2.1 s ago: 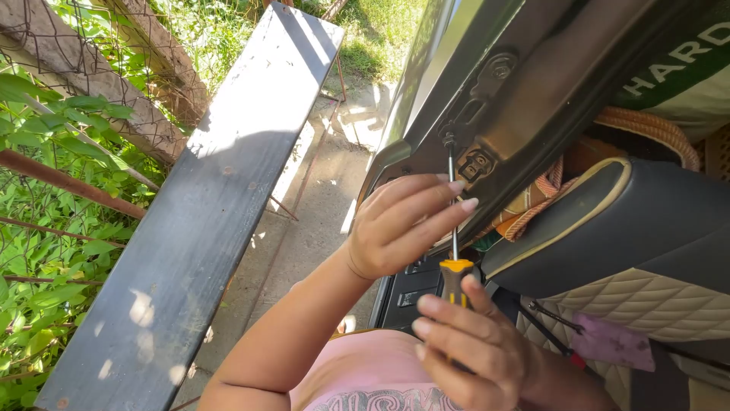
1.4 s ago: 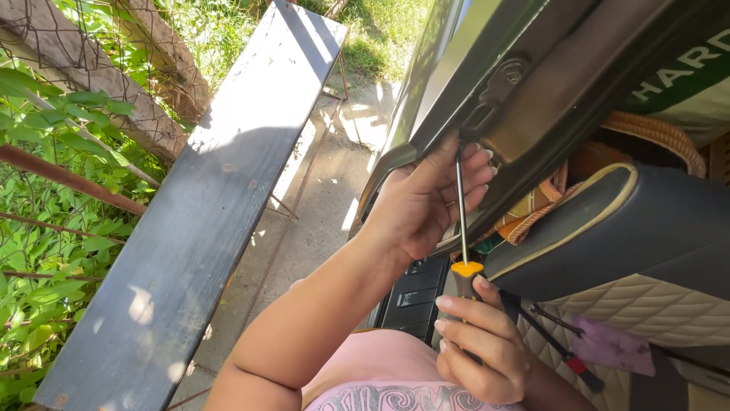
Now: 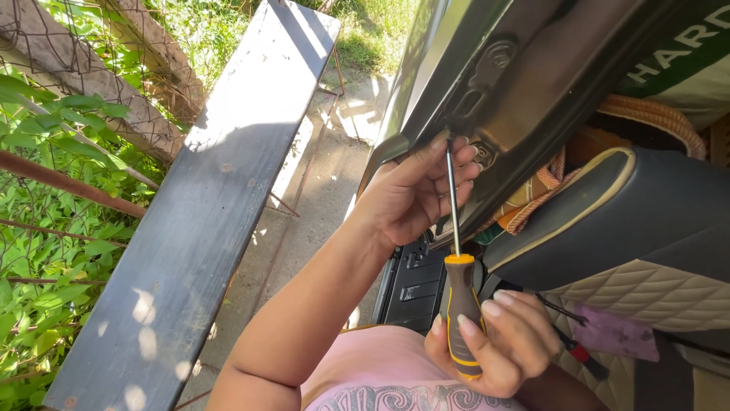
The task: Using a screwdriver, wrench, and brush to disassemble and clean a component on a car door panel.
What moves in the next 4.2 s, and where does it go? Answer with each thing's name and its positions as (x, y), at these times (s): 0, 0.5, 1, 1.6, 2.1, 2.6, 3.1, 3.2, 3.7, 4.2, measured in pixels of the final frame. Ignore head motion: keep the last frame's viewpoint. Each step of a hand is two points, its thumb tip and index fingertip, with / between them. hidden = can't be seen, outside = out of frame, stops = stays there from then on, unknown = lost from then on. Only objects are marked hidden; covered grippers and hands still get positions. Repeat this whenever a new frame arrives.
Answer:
yellow and grey screwdriver: (459, 260) (446, 260) (441, 259) (460, 261) (444, 259) (452, 256) (445, 259) (435, 255) (442, 258) (455, 260)
left hand: (443, 141)/(463, 145) (440, 212)/(466, 220) (452, 212)/(442, 222) (453, 240)/(486, 230) (451, 230)/(457, 241) (462, 227)/(441, 241) (446, 229)/(459, 234) (437, 225)/(439, 231) (451, 226)/(441, 229) (448, 269)/(472, 238)
right hand: (441, 321)/(469, 331) (412, 330)/(421, 335) (422, 333)/(419, 339) (442, 338)/(490, 345) (385, 339)/(409, 323) (414, 339)/(466, 361) (418, 371)/(413, 368) (374, 361)/(396, 348) (396, 339)/(425, 341) (415, 384)/(455, 337)

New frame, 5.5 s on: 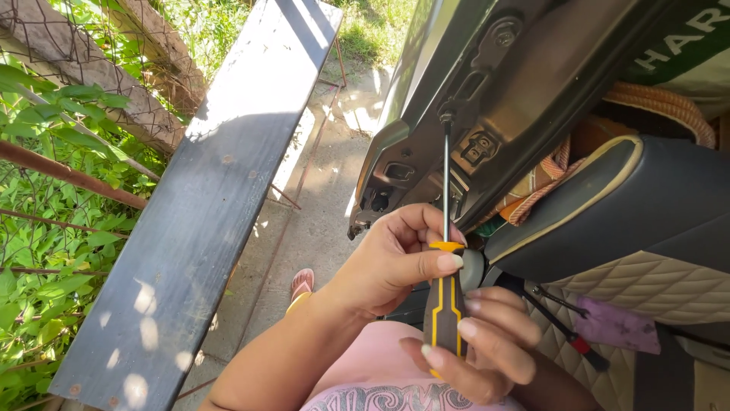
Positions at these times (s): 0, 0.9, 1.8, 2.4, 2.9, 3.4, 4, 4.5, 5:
yellow and grey screwdriver: (446, 247) (457, 251) (452, 244) (443, 252) (462, 240) (458, 247) (442, 239) (458, 240) (468, 245)
left hand: (456, 264)/(454, 240) (453, 265)/(469, 241) (438, 254)/(464, 234) (458, 245)/(452, 229) (435, 216)/(456, 203) (463, 265)/(476, 228) (477, 242)/(437, 223) (446, 236)/(482, 230) (471, 270)/(475, 260)
right hand: (406, 337)/(436, 356) (422, 358)/(477, 317) (429, 337)/(476, 325) (419, 325)/(440, 360) (452, 313)/(481, 324) (428, 377)/(476, 320) (423, 327)/(418, 329) (435, 327)/(497, 335) (432, 336)/(510, 309)

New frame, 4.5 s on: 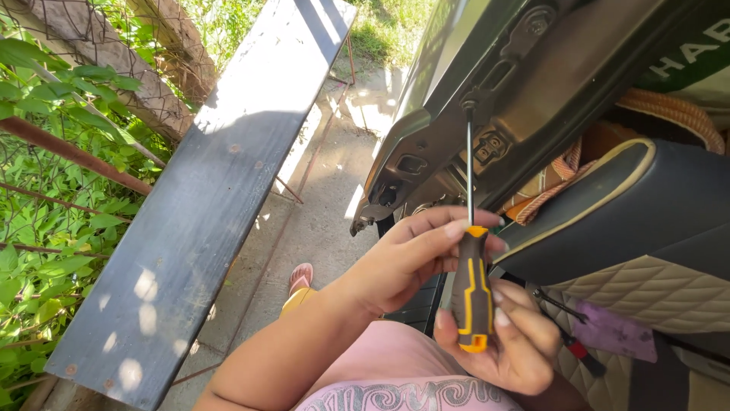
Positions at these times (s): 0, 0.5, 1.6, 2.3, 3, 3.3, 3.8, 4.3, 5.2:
yellow and grey screwdriver: (472, 232) (481, 237) (489, 235) (469, 234) (478, 233) (474, 229) (467, 238) (466, 243) (552, 287)
left hand: (462, 226)/(496, 224) (484, 261)/(488, 253) (486, 248)/(515, 228) (502, 240)/(456, 233) (471, 238)/(475, 242) (472, 236)/(459, 237) (495, 243)/(459, 220) (468, 255)/(482, 243) (458, 257)/(474, 234)
right hand: (445, 317)/(508, 326) (440, 327)/(521, 302) (486, 361)/(524, 287) (442, 300)/(451, 294) (468, 320)/(489, 289) (448, 310)/(478, 305) (429, 310)/(491, 299) (419, 320)/(491, 304) (532, 357)/(547, 335)

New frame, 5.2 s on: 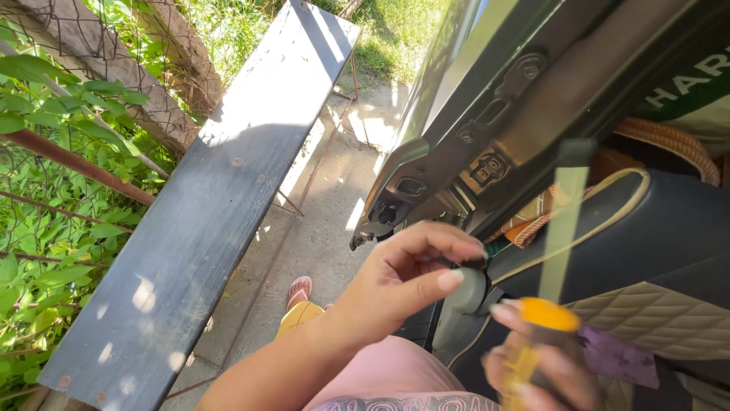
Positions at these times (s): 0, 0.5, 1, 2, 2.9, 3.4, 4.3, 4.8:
yellow and grey screwdriver: (549, 311) (526, 248) (534, 246) (553, 236) (527, 239) (518, 242) (527, 247) (533, 242)
left hand: (455, 279)/(472, 256) (499, 266)/(524, 179) (513, 272)/(539, 174) (500, 265)/(556, 219) (535, 254)/(559, 204) (578, 247)/(533, 205) (502, 236)/(560, 200) (507, 234)/(564, 186)
right hand: (529, 380)/(543, 358) (487, 333)/(532, 334) (492, 332)/(541, 339) (619, 331)/(622, 323) (492, 339)/(482, 354) (508, 352)/(561, 368) (484, 357)/(507, 380) (497, 363)/(510, 377)

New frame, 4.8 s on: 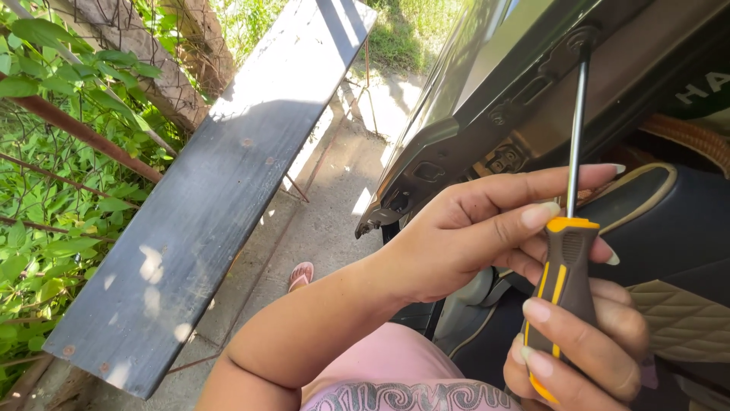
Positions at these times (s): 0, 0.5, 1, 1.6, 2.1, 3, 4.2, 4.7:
yellow and grey screwdriver: (571, 226) (571, 221) (586, 214) (553, 216) (588, 225) (392, 220) (455, 184) (453, 184)
silver open-end wrench: hidden hidden hidden hidden hidden (561, 324) (669, 161) (651, 58)
left hand: (549, 214)/(605, 171) (547, 207)/(607, 169) (604, 201)/(626, 167) (561, 245)/(609, 167) (622, 249)/(623, 193) (399, 229)/(423, 211) (462, 169)/(493, 109) (450, 178)/(482, 109)
right hand: (523, 347)/(538, 360) (520, 348)/(548, 359) (667, 361)/(648, 307) (511, 298)/(604, 357) (621, 382)/(611, 330) (537, 349)/(554, 339) (684, 176)/(683, 158) (691, 71)/(674, 41)

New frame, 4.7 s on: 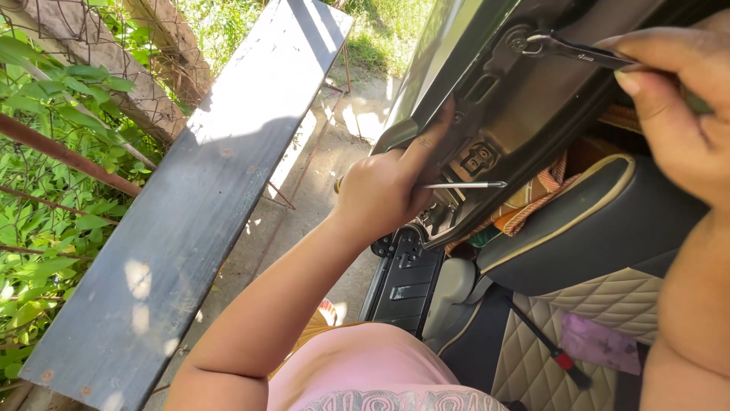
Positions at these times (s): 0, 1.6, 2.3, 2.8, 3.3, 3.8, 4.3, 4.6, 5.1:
silver open-end wrench: (593, 56) (594, 34) (644, 92) (621, 54) (615, 61) (575, 81) (644, 19) (591, 139) (535, 145)
left hand: (420, 181)/(443, 111) (418, 182)/(447, 117) (415, 180)/(449, 113) (418, 182)/(451, 113) (414, 186)/(449, 113) (416, 185)/(447, 110) (411, 190)/(445, 116) (410, 190)/(439, 126) (416, 189)/(441, 126)
right hand: (630, 67)/(613, 39) (651, 37)/(648, 16) (662, 80)/(637, 77) (649, 46)/(635, 41) (618, 60)/(623, 47) (597, 77)/(579, 77) (712, 85)/(670, 66) (617, 128)/(582, 125) (560, 152)/(539, 140)

